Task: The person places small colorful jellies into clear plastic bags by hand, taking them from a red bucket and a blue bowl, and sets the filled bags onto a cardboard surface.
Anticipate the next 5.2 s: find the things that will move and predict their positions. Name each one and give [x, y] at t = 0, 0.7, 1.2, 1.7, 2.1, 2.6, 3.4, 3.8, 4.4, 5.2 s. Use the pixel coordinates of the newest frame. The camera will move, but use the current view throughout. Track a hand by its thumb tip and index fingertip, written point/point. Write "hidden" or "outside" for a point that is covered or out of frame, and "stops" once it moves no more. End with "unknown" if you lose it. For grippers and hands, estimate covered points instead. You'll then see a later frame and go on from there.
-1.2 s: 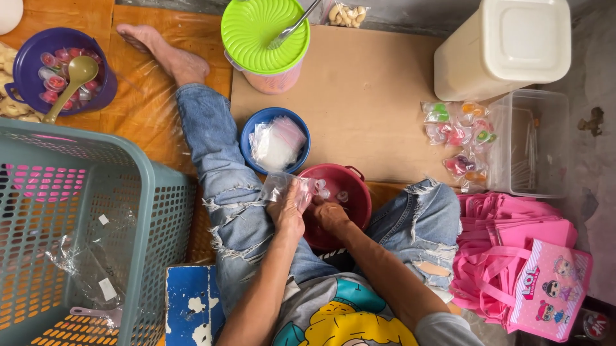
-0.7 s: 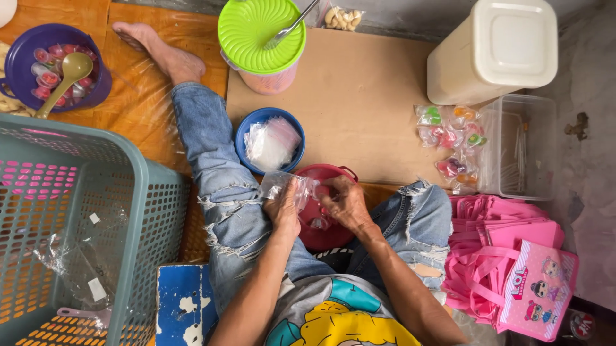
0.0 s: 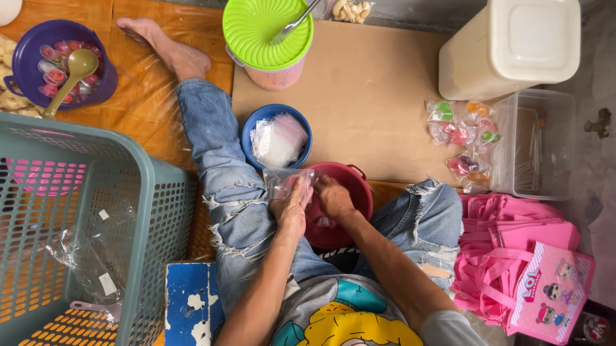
small clear plastic zip bag: [288, 185] [294, 187] [306, 185] [312, 191] [301, 187] [298, 192] [299, 188] [296, 187] [297, 186] [301, 185]
small red jelly cup: hidden [320, 191] [313, 192] [302, 183] [291, 179] [287, 186] [288, 181] stops
left hand: [303, 177]/[295, 178] [307, 181]/[294, 179] [299, 183]/[302, 181] [312, 187]/[307, 184] [312, 185]/[298, 177] [308, 186]/[293, 183] [315, 184]/[296, 178] [315, 184]/[294, 177] [312, 184]/[295, 179] [304, 181]/[296, 173]
right hand: [319, 195]/[316, 188] [316, 198]/[324, 186] [323, 198]/[321, 193] [332, 207]/[321, 208] [342, 196]/[343, 192] [333, 199]/[336, 195] [317, 195]/[317, 198] [344, 200]/[349, 195] [328, 189]/[324, 191] [321, 196]/[322, 192]

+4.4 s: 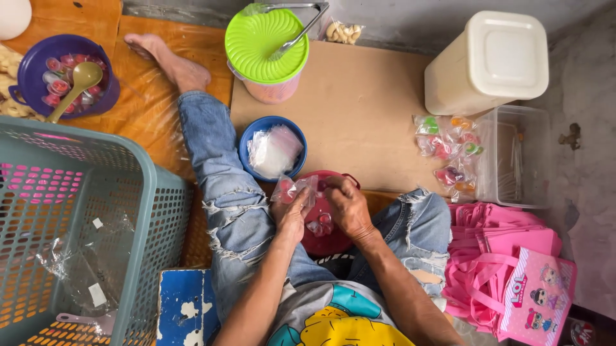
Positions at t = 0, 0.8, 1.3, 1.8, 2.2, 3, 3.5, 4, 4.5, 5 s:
small clear plastic zip bag: [295, 191] [299, 190] [311, 190] [334, 219] [329, 217] [329, 216] [329, 218] [333, 216] [332, 220] [338, 217]
small red jelly cup: [284, 186] [286, 183] [296, 185] [327, 231] [323, 230] [323, 229] [324, 230] [325, 230] [327, 232] [340, 227]
left hand: [309, 190]/[293, 185] [302, 186]/[295, 179] [307, 190]/[304, 187] [337, 209]/[334, 210] [329, 208]/[330, 205] [331, 208]/[332, 203] [333, 209]/[331, 204] [328, 206]/[315, 193] [330, 209]/[320, 202] [326, 207]/[319, 204]
right hand: [326, 192]/[322, 194] [318, 199]/[319, 196] [326, 202]/[327, 202] [346, 210]/[346, 206] [343, 204]/[347, 198] [336, 206]/[345, 195] [340, 205]/[347, 198] [345, 202]/[353, 196] [342, 214]/[351, 198] [352, 210]/[359, 203]

